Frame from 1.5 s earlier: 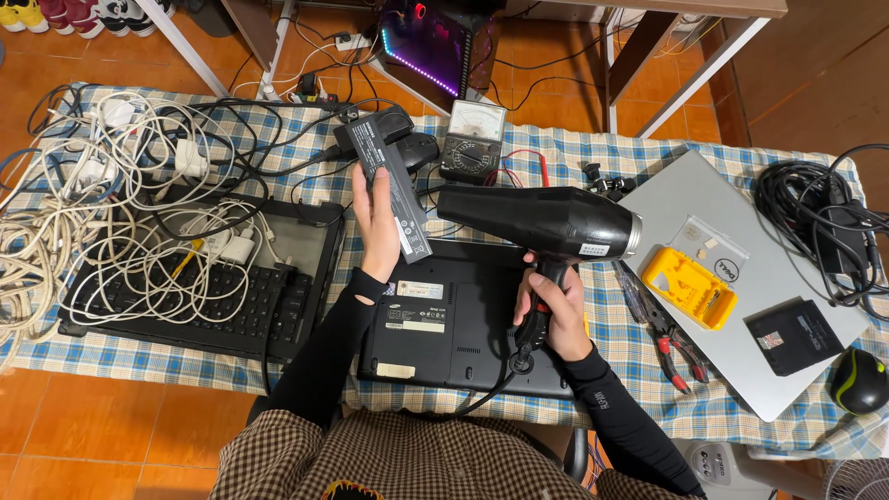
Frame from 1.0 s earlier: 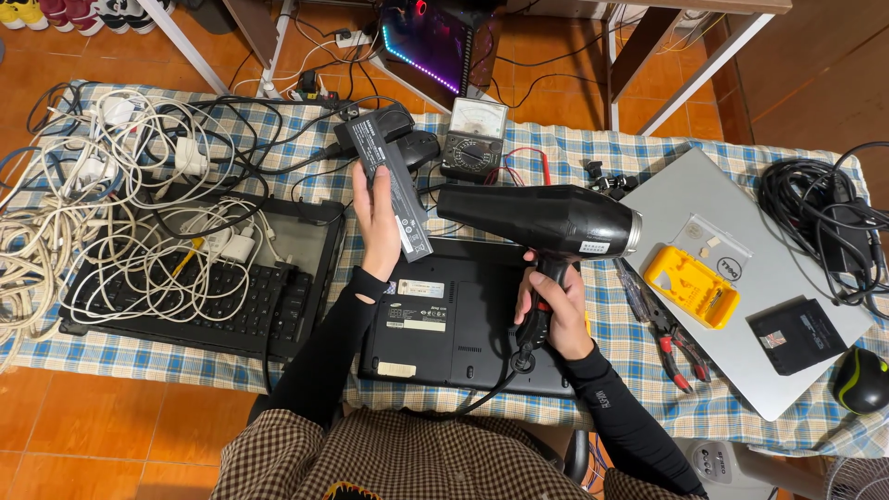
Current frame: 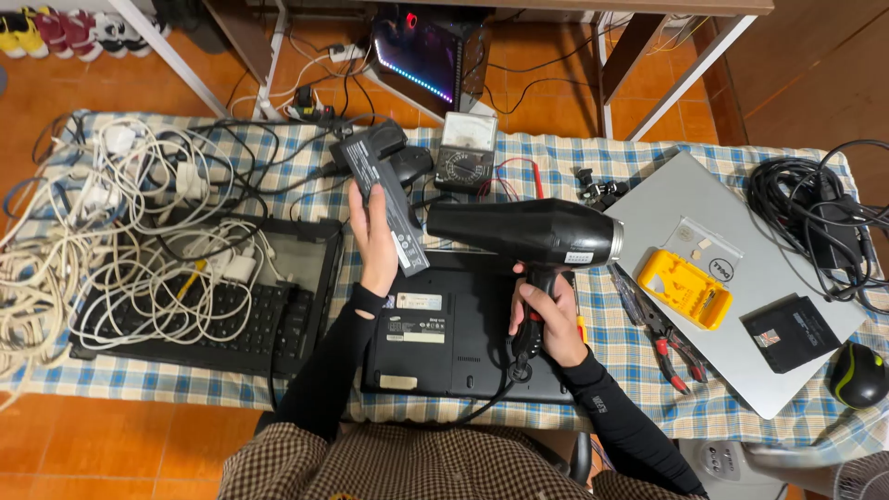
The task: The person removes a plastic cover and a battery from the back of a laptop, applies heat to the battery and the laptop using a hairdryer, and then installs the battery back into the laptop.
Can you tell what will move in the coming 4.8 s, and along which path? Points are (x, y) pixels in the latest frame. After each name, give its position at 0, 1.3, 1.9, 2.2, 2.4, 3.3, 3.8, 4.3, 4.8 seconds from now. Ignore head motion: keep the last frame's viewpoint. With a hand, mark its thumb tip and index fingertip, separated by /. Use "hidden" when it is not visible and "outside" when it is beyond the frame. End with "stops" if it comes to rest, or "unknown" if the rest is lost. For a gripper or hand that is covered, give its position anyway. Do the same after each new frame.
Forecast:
black hair dryer: (535, 235) (534, 238) (533, 239) (532, 244) (532, 242) (536, 239) (536, 238) (550, 243) (574, 321)
black laptop battery: (385, 203) (385, 200) (385, 202) (384, 204) (386, 200) (389, 203) (392, 200) (389, 203) (374, 244)
left hand: (375, 193)/(376, 174) (377, 188)/(380, 175) (379, 191)/(379, 173) (379, 191)/(378, 171) (379, 189)/(375, 167) (381, 191)/(380, 171) (384, 189)/(384, 168) (380, 191)/(379, 169) (384, 250)/(342, 216)
right hand: (528, 288)/(515, 269) (528, 292)/(515, 270) (528, 294)/(513, 273) (525, 297)/(512, 278) (525, 297)/(512, 277) (529, 294)/(515, 273) (530, 292)/(515, 269) (535, 300)/(526, 279) (545, 369)/(540, 358)

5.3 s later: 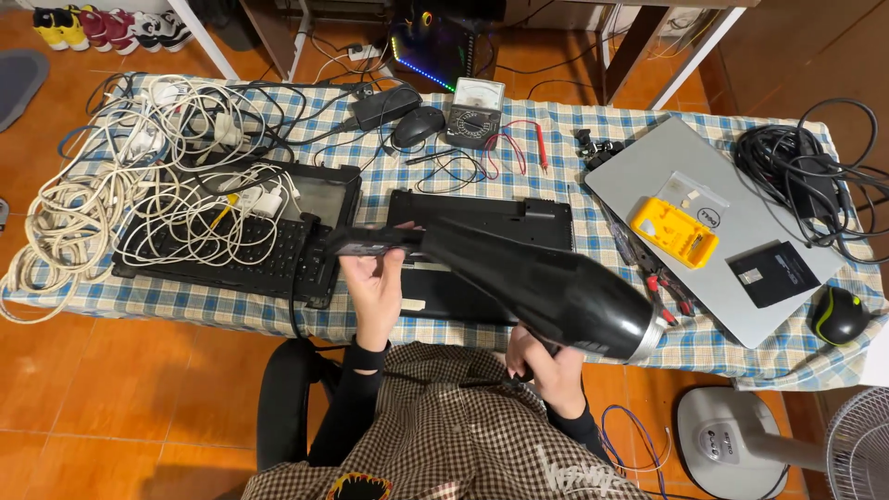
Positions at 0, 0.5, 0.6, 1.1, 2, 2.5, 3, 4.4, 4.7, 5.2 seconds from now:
black hair dryer: (549, 292) (537, 296) (532, 304) (535, 299) (522, 312) (534, 304) (519, 244) (316, 145) (330, 132) (330, 132)
black laptop battery: (389, 242) (350, 246) (349, 246) (354, 241) (381, 249) (347, 248) (370, 237) (280, 232) (343, 223) (446, 154)
left hand: (398, 249)/(375, 231) (353, 247)/(328, 227) (352, 248)/(327, 226) (364, 250)/(326, 230) (393, 258)/(374, 237) (343, 252)/(332, 221) (343, 231)/(385, 239) (243, 225)/(297, 229) (318, 212)/(358, 233) (454, 165)/(436, 123)
right hand: (523, 338)/(525, 358) (515, 345)/(514, 356) (513, 347)/(509, 349) (518, 343)/(513, 338) (510, 353)/(500, 349) (520, 350)/(514, 345) (508, 302)/(502, 291) (331, 175)/(346, 180) (385, 202)/(383, 197) (475, 203)/(471, 164)

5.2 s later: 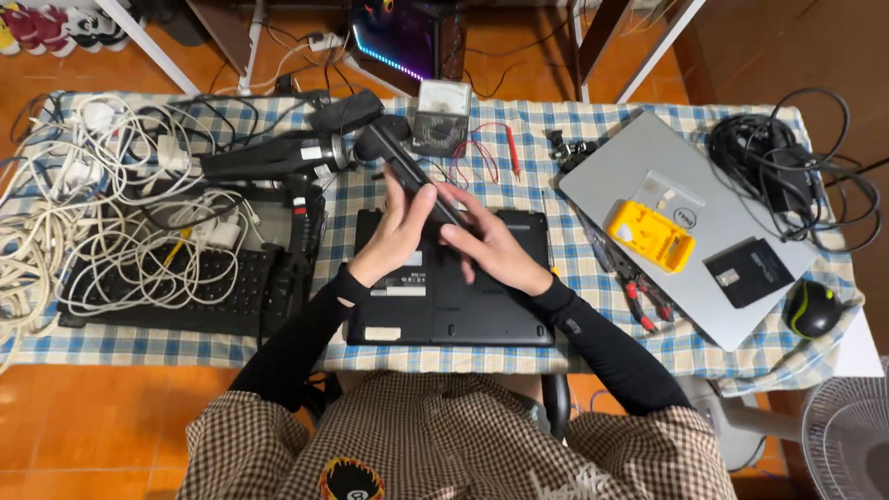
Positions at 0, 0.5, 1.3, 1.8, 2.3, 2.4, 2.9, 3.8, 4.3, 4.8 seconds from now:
black laptop battery: (414, 181) (435, 192) (438, 200) (445, 201) (446, 203) (447, 204) (446, 203) (444, 206) stops
left hand: (424, 191)/(401, 147) (393, 182)/(403, 177) (410, 205)/(404, 190) (410, 207)/(404, 192) (409, 210)/(404, 196) (408, 209)/(405, 196) (404, 206)/(404, 191) (406, 204)/(401, 201) (399, 194)/(394, 201) (388, 180)/(399, 201)
right hand: (449, 232)/(442, 187) (459, 225)/(464, 182) (473, 220)/(476, 183) (476, 219)/(474, 182) (481, 214)/(480, 179) (480, 215)/(481, 179) (481, 214)/(481, 182) (485, 210)/(489, 191) (488, 207)/(492, 194) (494, 201)/(490, 196)

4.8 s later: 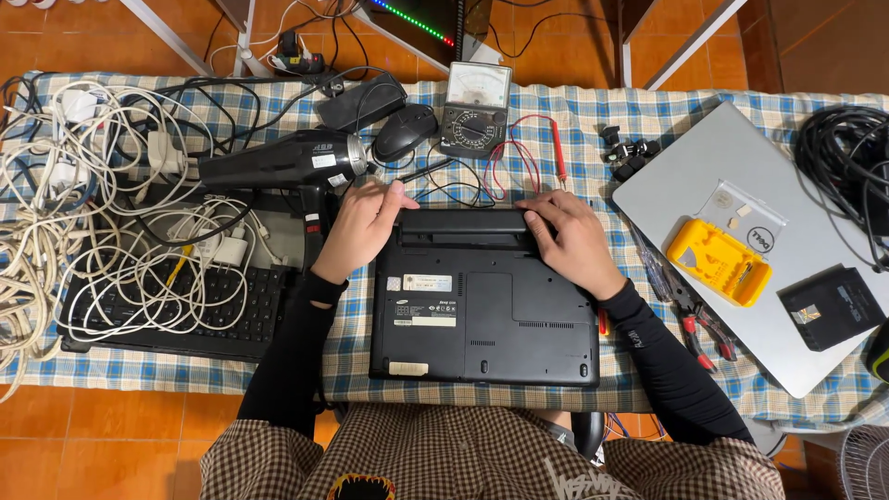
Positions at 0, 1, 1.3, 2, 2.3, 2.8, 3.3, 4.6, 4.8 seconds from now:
left hand: (402, 185)/(413, 205) (398, 189)/(408, 207) (402, 187)/(409, 207) (408, 190)/(415, 214) (406, 190)/(419, 212) (406, 190)/(419, 217) (412, 195)/(417, 198) (418, 178)/(414, 166) (421, 190)/(411, 187)
right hand: (527, 215)/(522, 205) (520, 216)/(522, 207) (520, 213)/(523, 209) (523, 212)/(524, 215) (528, 211)/(521, 211) (527, 210)/(521, 214) (526, 212)/(521, 214) (509, 232)/(513, 222) (510, 231)/(514, 221)

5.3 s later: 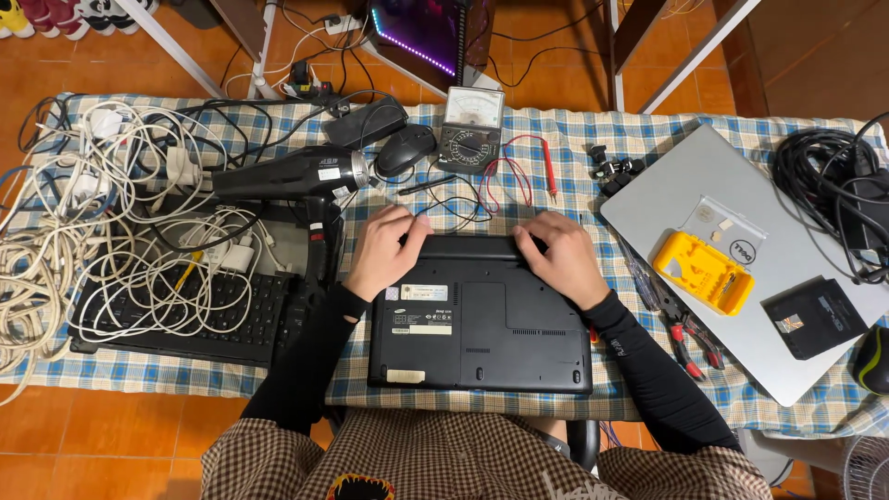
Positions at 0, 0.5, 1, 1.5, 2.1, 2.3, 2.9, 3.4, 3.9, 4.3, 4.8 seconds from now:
left hand: (425, 222)/(425, 232) (415, 221)/(425, 231) (404, 206)/(426, 225) (404, 204)/(425, 226) (406, 204)/(425, 225) (407, 204)/(425, 225) stops

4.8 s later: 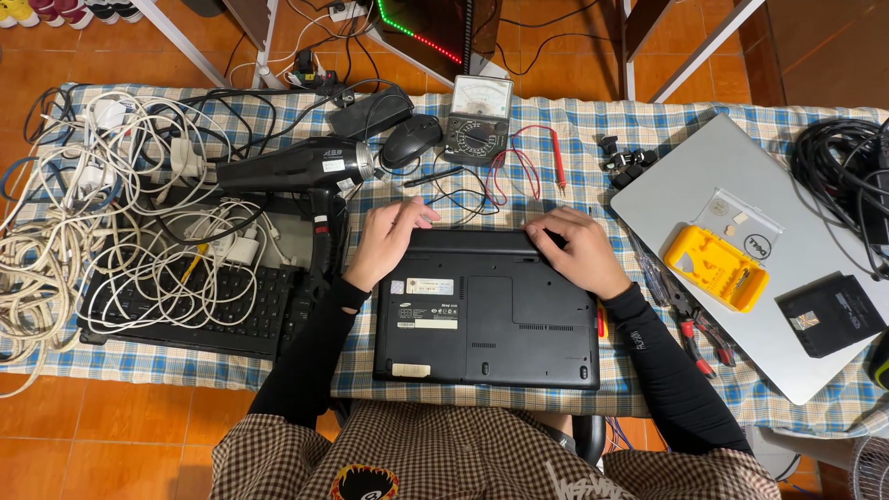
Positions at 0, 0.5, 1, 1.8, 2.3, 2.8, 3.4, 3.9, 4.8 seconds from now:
left hand: (418, 200)/(433, 217) (419, 201)/(434, 217) (422, 204)/(434, 218) (429, 254)/(418, 229) (421, 259)/(418, 230) (416, 260)/(418, 229) (419, 260)/(419, 230) (419, 258)/(419, 228) (433, 241)/(421, 232)
right hand: (533, 231)/(531, 229) (532, 231)/(529, 228) (531, 231)/(530, 229) (519, 245)/(522, 229) stops

